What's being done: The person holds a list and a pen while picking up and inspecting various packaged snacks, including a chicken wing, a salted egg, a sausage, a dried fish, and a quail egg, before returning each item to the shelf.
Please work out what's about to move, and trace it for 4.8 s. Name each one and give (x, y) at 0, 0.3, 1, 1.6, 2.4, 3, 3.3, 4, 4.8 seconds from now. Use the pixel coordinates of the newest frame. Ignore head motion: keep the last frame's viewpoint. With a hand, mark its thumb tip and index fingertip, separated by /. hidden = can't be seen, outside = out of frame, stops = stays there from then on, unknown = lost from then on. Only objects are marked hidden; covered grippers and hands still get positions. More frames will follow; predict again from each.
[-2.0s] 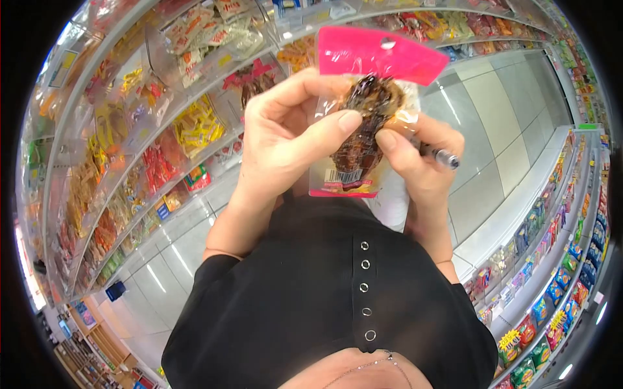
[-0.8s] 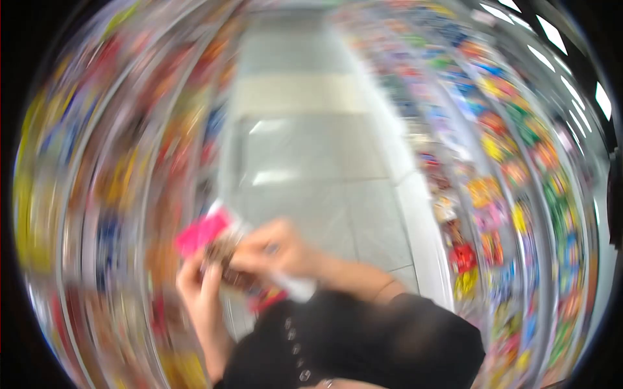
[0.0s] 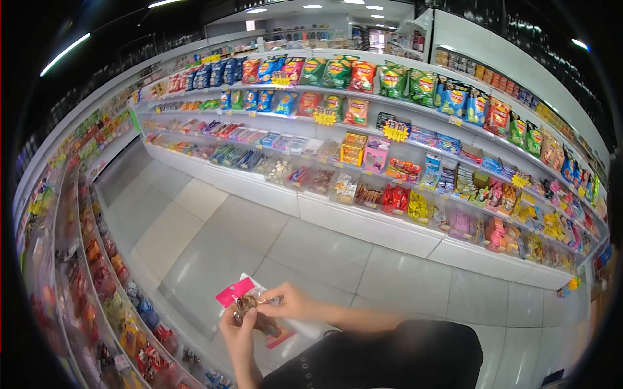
pink-edged clear meat snack packet: (255, 315) (244, 329) (231, 351) outside hidden outside outside outside outside
handwritten paper list: (292, 319) (277, 328) (263, 339) outside outside outside outside outside outside
black pen: (270, 301) (253, 311) (238, 326) outside outside outside outside outside outside
left hand: (254, 311)/(250, 304) (236, 323)/(234, 315) (221, 347)/(209, 340) outside unknown
right hand: (262, 311)/(259, 308) (246, 321)/(245, 320) (234, 341)/(233, 343) outside outside outside outside outside outside

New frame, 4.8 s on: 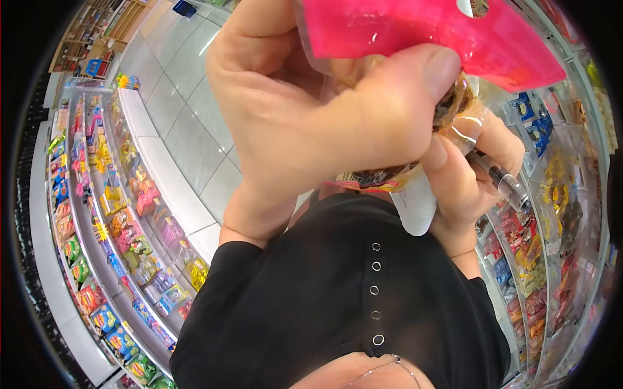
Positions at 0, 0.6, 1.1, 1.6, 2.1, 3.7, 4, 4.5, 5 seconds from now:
pink-edged clear meat snack packet: (433, 112) (397, 110) (291, 122) (344, 138) (327, 144) (328, 155) (328, 156) (325, 152) (281, 170)
handwritten paper list: (414, 202) (398, 192) (398, 114) (382, 112) (362, 112) (364, 122) (365, 124) (380, 122) (386, 131)
black pen: (498, 178) (475, 163) (449, 113) (424, 120) (408, 124) hidden (407, 140) (415, 143) (418, 149)
left hand: (385, 65)/(391, 14) (351, 34)/outside (277, 90)/(281, 74) (349, 114)/(362, 110) (339, 118)/(343, 115) (327, 127)/(339, 126) (324, 138)/(336, 124) (317, 145)/(300, 108) (278, 140)/(311, 116)
right hand: (416, 156)/(424, 129) (391, 135)/(399, 117) (407, 108)/(426, 56) (407, 106)/(406, 77) (379, 124)/(377, 113) unknown

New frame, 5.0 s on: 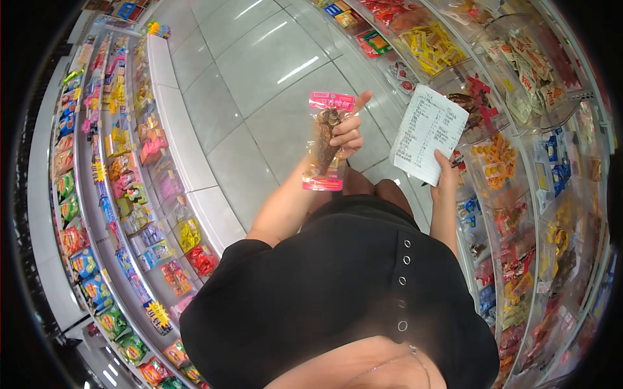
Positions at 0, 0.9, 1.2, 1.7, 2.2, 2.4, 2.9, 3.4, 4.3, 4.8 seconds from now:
pink-edged clear meat snack packet: (326, 142) (323, 144) (324, 147) (331, 148) (339, 151) (340, 155) (346, 166) (349, 171) stops
handwritten paper list: (428, 133) (422, 132) (422, 132) (426, 135) (429, 140) (428, 143) (427, 149) stops
black pen: (454, 159) (450, 157) (450, 157) (452, 164) (456, 168) (456, 170) (455, 176) stops
left hand: (333, 110)/(370, 97) (334, 115)/(370, 99) (334, 117)/(370, 101) (340, 119)/(374, 103) (341, 121)/(379, 105) (347, 123)/(383, 113) (353, 131)/(400, 139) (354, 137)/(403, 145) (362, 136)/(406, 141) (382, 147)/(405, 140)
right hand: (437, 152)/(440, 142) (430, 149)/(432, 139) (430, 150)/(432, 139) (434, 153)/(435, 143) (437, 159)/(438, 147) (436, 160)/(437, 149) (436, 167)/(437, 155) stops

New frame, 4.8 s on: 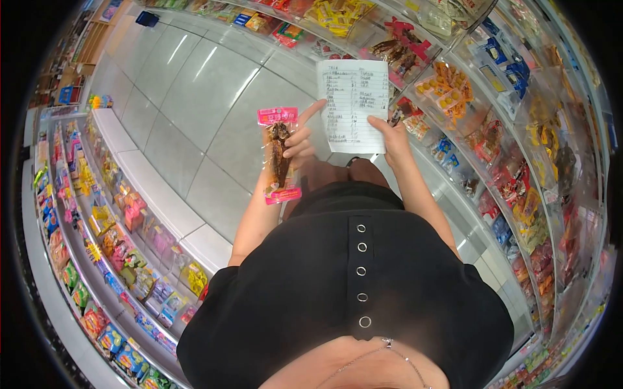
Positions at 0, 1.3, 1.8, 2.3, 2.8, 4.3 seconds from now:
pink-edged clear meat snack packet: (279, 156) (279, 150) (271, 147) (306, 159) (322, 92) hidden
handwritten paper list: (354, 106) hidden (356, 99) (356, 105) (409, 143) (410, 207)
black pen: (395, 120) hidden (397, 114) (391, 118) (420, 172) (395, 233)
left hand: (295, 123)/(322, 105) (292, 124)/(330, 111) (278, 114)/(309, 97) (301, 140)/(326, 145) (321, 81)/(328, 87) (453, 107)/(458, 98)

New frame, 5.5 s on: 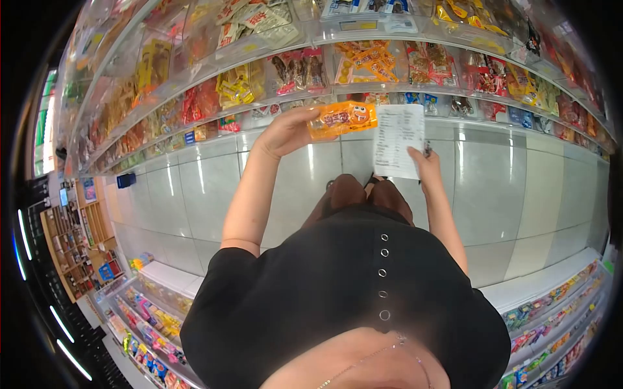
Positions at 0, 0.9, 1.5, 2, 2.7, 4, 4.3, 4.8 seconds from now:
orange quail egg packet: (343, 120) (285, 176) (298, 170) (291, 153) (301, 156) (307, 172) (314, 161) (304, 169)
handwritten paper list: (399, 141) (316, 174) (326, 179) (338, 172) (335, 181) (343, 178) (351, 175) (343, 178)
black pen: (425, 158) (349, 185) (355, 182) (348, 175) (355, 169) (363, 160) (372, 155) (370, 165)
left hand: (315, 110)/(334, 110) (264, 177)/(280, 160) (299, 190)/(289, 151) (286, 155)/(296, 134) (268, 153)/(288, 138) (299, 160)/(325, 164) (288, 158)/(306, 155) (286, 169)/(300, 155)
right hand: (410, 151)/(411, 144) (318, 184)/(318, 175) (323, 183)/(323, 172) (322, 182)/(323, 163) (328, 176)/(331, 173) (336, 163)/(338, 162) (345, 158)/(348, 159) (340, 171)/(344, 167)

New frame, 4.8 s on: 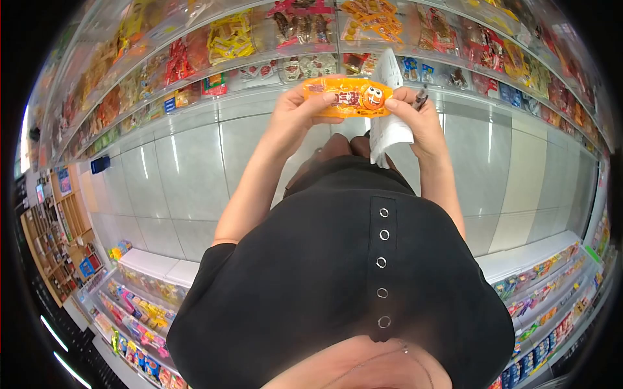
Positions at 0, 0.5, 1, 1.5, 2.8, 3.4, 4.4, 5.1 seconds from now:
orange quail egg packet: (347, 98) (418, 85) (443, 92) (441, 84) (456, 97) (461, 121) (471, 132) (473, 155)
handwritten paper list: (388, 112) (477, 146) (486, 157) (482, 153) (487, 152) (500, 167) (485, 189) (485, 210)
black pen: (420, 99) (542, 159) (546, 186) (553, 167) (565, 137) (563, 203) (548, 228) (543, 252)
left hand: (332, 93)/(341, 84) (393, 108)/(375, 3) (394, 95)/(375, 1) (409, 103)/(383, 17) (444, 139)/(425, 58) (437, 177)/(451, 55) unknown
right hand: (388, 103)/(389, 102) (506, 141)/(501, 110) (488, 160)/(513, 111) (497, 147)/(510, 80) (526, 118)/(520, 78) (522, 162)/(521, 155) (507, 183)/(502, 176) (518, 212)/(515, 204)

